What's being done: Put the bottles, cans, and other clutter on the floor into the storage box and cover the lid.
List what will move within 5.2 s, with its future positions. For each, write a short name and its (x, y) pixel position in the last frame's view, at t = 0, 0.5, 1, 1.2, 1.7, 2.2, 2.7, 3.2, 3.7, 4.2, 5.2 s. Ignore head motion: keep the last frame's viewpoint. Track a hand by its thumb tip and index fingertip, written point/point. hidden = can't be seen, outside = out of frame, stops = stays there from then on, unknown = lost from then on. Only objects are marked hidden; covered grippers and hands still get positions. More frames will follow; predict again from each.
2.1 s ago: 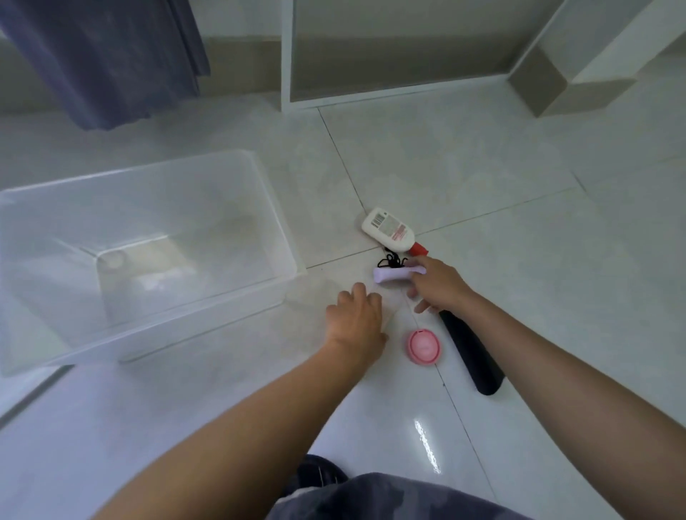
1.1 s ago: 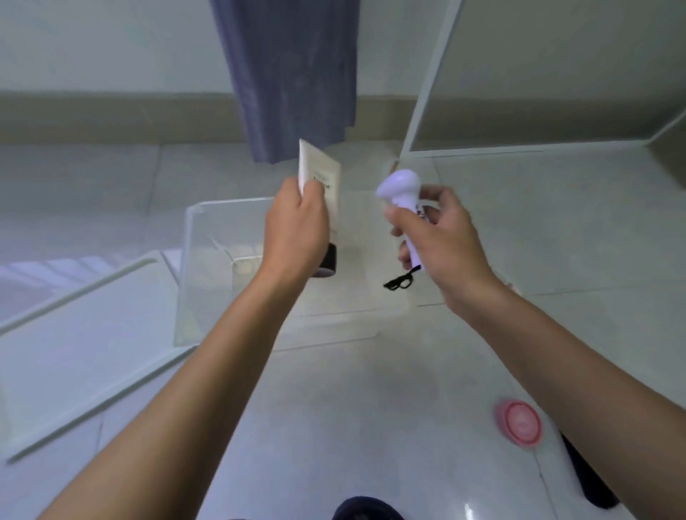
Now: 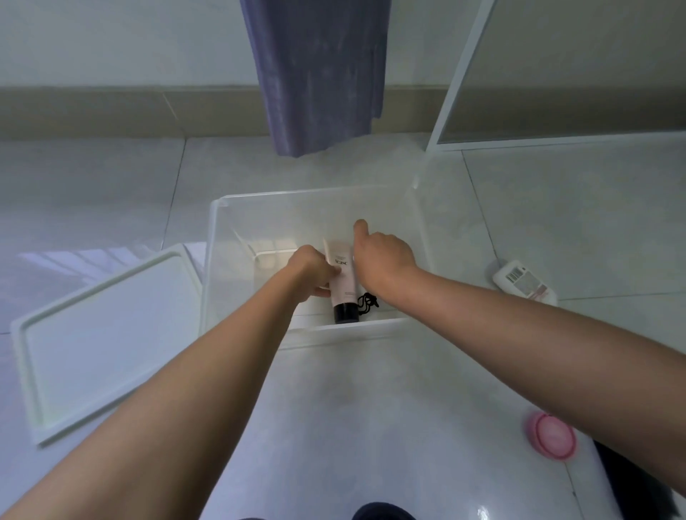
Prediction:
lavender handheld device with black cord: (370, 279) (383, 298) (385, 278) stops
white bottle with red cap: (526, 285) (526, 285) (526, 285) (526, 285) (547, 306) (542, 294) (399, 173) (297, 268) (309, 283) (313, 288) (315, 290)
round pink jar: (551, 434) (551, 434) (551, 434) (551, 434) (545, 431) (533, 386) (491, 204) (333, 250) (338, 261) (338, 257) (344, 255)
long black case: (635, 482) (635, 482) (635, 482) (635, 482) (635, 482) (635, 482) (635, 482) (635, 482) (635, 482) (635, 482) (637, 455)
left hand: (337, 272)/(337, 273) (348, 266)/(323, 260) (521, 212)/(538, 196) (551, 278)/(576, 265) (517, 316)/(548, 285) (535, 323)/(526, 269) (427, 205)/(378, 159) (322, 283)/(282, 264) (330, 288)/(289, 258) (325, 277)/(291, 256) (511, 299)/(490, 260)
right hand: (372, 254)/(365, 230) (366, 256)/(366, 255) (538, 281)/(534, 283) (531, 376)/(555, 362) (520, 443)/(545, 397) (521, 396)/(528, 358) (464, 213)/(500, 189) (318, 262)/(344, 243) (331, 268)/(346, 238) (334, 259)/(346, 248) (604, 435)/(636, 405)

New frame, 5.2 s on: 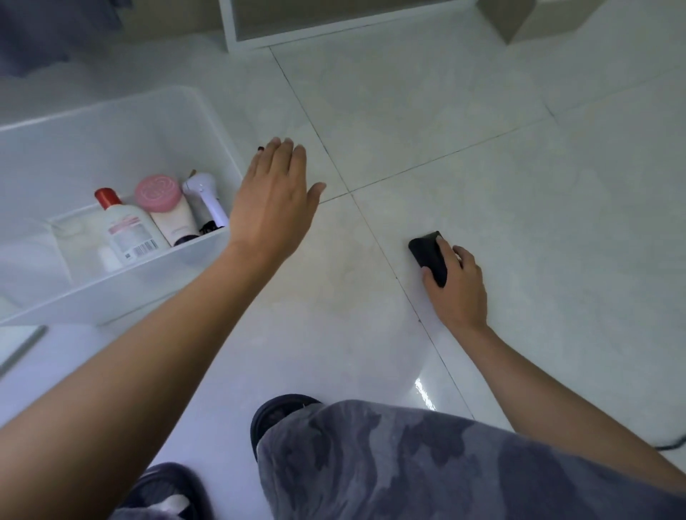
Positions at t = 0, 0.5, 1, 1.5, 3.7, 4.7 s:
long black case: (442, 273) (398, 223) (70, 201) (55, 250) outside hidden
white rectangular box lid: (15, 343) (15, 343) (15, 343) (15, 343) outside (68, 194)
left hand: (316, 180)/(291, 150) (288, 157)/(257, 122) outside outside outside outside
right hand: (427, 270)/(443, 239) (387, 208)/(408, 179) (37, 179)/(47, 133) (15, 251)/(57, 204) outside (203, 121)/(184, 90)

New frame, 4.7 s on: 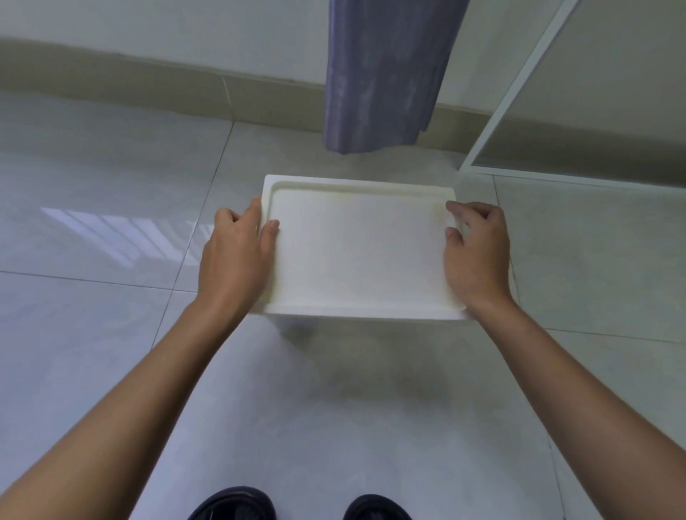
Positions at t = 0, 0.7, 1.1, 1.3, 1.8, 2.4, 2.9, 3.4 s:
white rectangular box lid: (360, 249) (361, 252) (361, 251) (363, 251) (443, 257) (473, 189) (469, 165) (467, 162)
clear plastic storage box: (362, 319) (362, 319) (360, 324) (361, 324) (436, 326) (457, 249) (458, 225) (455, 222)
left hand: (271, 218)/(263, 200) (271, 230)/(275, 200) (303, 238)/(277, 190) (304, 237)/(277, 192) (389, 237)/(365, 198) (427, 171)/(405, 140) (425, 145)/(403, 121) (424, 144)/(403, 120)
right hand: (456, 228)/(452, 201) (459, 240)/(457, 200) (439, 232)/(456, 200) (426, 232)/(456, 198) (513, 237)/(532, 205) (537, 177)/(556, 157) (527, 152)/(545, 133) (526, 147)/(544, 130)

